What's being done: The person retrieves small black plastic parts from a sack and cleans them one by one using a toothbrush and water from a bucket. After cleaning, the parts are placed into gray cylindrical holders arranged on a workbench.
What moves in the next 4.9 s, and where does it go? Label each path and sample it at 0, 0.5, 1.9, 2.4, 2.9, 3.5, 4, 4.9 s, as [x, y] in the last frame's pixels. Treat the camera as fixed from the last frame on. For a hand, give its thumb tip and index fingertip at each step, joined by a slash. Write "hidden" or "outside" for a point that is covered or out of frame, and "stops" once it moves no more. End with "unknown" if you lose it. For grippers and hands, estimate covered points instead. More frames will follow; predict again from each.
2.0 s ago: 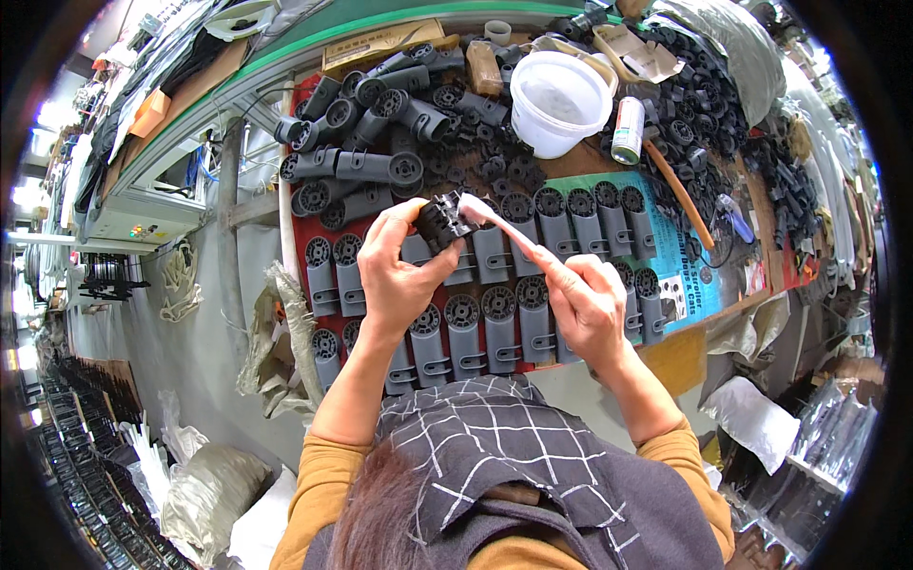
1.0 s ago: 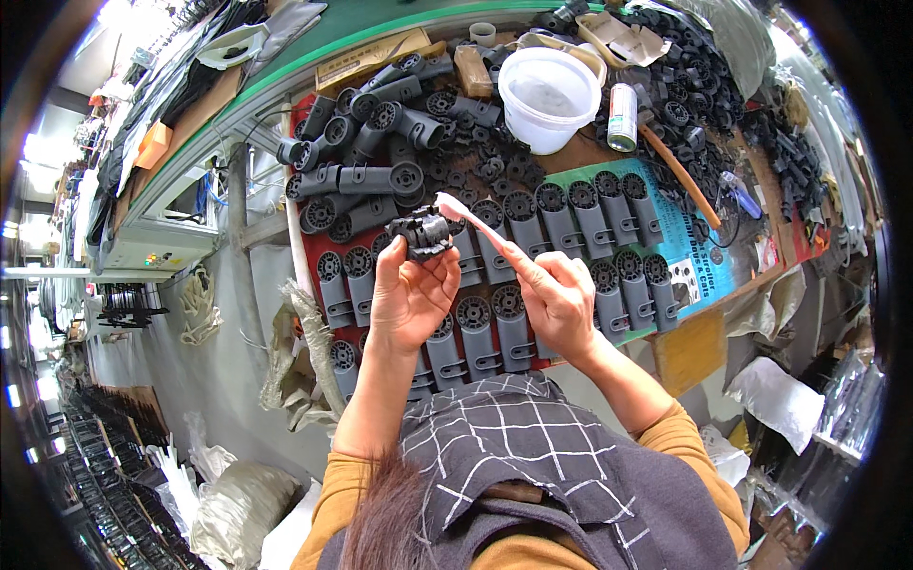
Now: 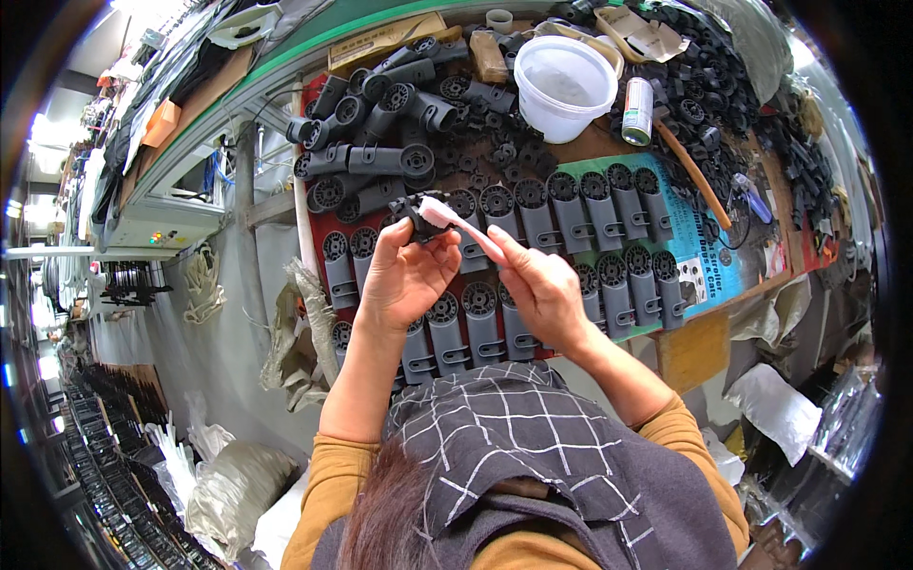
pink toothbrush: [468, 231] [490, 218] hidden hidden hidden hidden hidden hidden
stack of black plastic gears: [424, 215] [421, 213] [384, 298] [337, 316] [323, 315] [320, 308] [313, 321] [309, 343]
black plastic gear: hidden hidden hidden hidden hidden [324, 295] [354, 235] [335, 246]
left hand: [391, 218]/[437, 218] [396, 216]/[438, 222] [376, 313]/[382, 292] [334, 327]/[336, 311] [321, 326]/[323, 311] [322, 320]/[320, 307] [314, 330]/[313, 318] [312, 349]/[309, 342]
right hand: [506, 261]/[504, 216] [519, 254]/[515, 218] [434, 246]/[437, 238] [379, 242]/[380, 233] [388, 245]/[383, 225] [332, 293]/[337, 287] [353, 237]/[354, 227] [341, 321]/[344, 315]

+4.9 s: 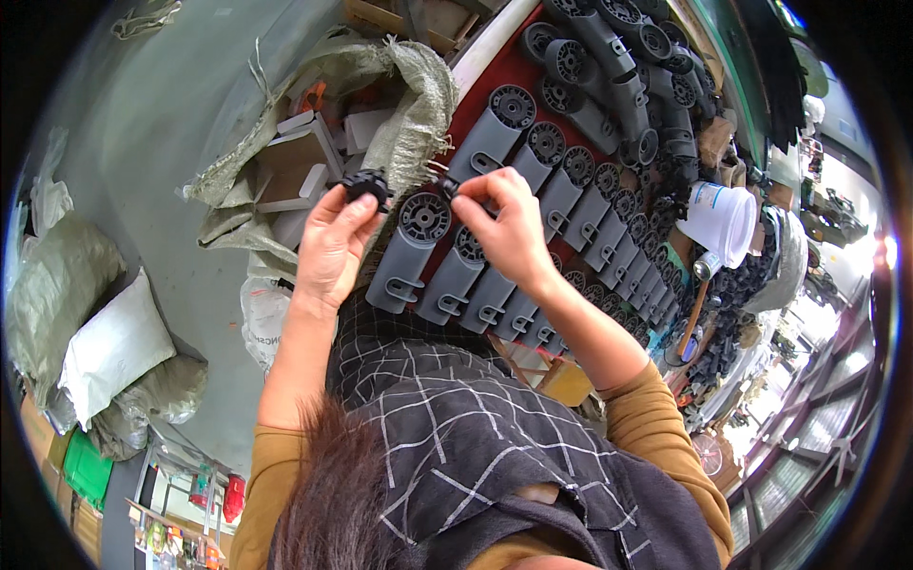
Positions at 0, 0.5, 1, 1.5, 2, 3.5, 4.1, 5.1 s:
stack of black plastic gears: [365, 190] [351, 194] [382, 200] [406, 209] [431, 213] [467, 219] [521, 258] hidden
black plastic gear: [449, 188] [423, 217] stops
black plastic gear: hidden hidden hidden hidden hidden [514, 253] hidden [554, 266]
left hand: [365, 203]/[365, 187] [348, 206]/[347, 192] [380, 210]/[384, 188] [407, 213]/[416, 188] [429, 218]/[437, 191] [471, 222]/[477, 203] [513, 257]/[512, 234] [547, 219]/[547, 202]
right hand: [455, 205]/[460, 198] [421, 232]/[433, 210] [422, 223]/[429, 205] [491, 252]/[501, 244] [468, 252]/[485, 230] [499, 267]/[514, 250] [529, 274]/[530, 271] [607, 239]/[611, 239]

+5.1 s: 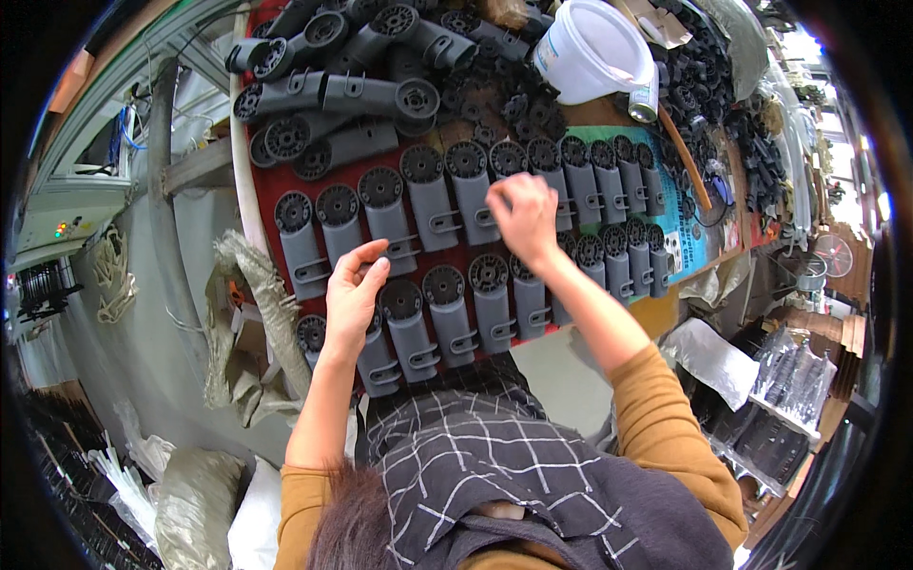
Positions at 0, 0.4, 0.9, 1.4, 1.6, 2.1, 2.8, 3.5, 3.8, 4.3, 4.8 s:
stack of black plastic gears: hidden hidden [470, 81] [590, 207] [605, 234] [622, 259] [556, 216] [526, 280] [542, 295] [553, 296] [543, 298]
left hand: [385, 259]/[384, 240] [446, 118]/[441, 106] [442, 100]/[428, 91] [468, 98]/[447, 84] [475, 98]/[457, 84] [497, 107]/[467, 80] [530, 207]/[527, 182] [508, 223]/[543, 230] [523, 234]/[555, 258] [548, 243]/[559, 257] [545, 239]/[554, 260]
right hand: [487, 200]/[492, 195] [474, 136]/[488, 118] [468, 86]/[477, 79] [592, 211]/[598, 201] [605, 237]/[610, 227] [623, 262]/[625, 254] [582, 231]/[573, 211] [517, 293]/[547, 251] [530, 312]/[562, 270] [540, 310]/[599, 256] [550, 302]/[572, 257]

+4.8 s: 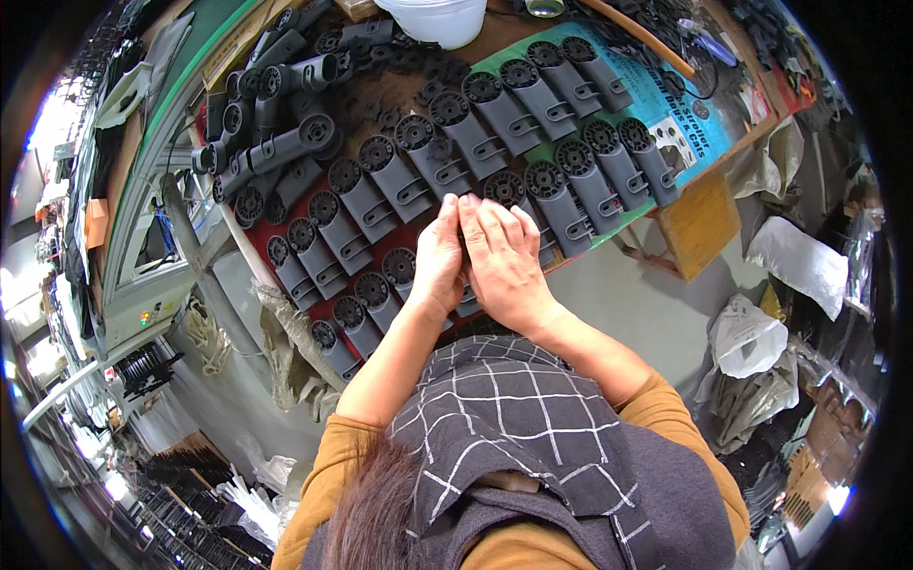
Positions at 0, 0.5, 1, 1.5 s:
stack of black plastic gears: [464, 254] [520, 233] [507, 228] [474, 244]
black plastic gear: [441, 148] [428, 141] [492, 226] [462, 250]
left hand: [445, 197]/[478, 209] [444, 144]/[433, 131] [454, 182]/[489, 172] [417, 212]/[458, 208]
right hand: [475, 256]/[467, 204] [509, 253]/[526, 206] [515, 254]/[507, 197] [493, 270]/[457, 214]

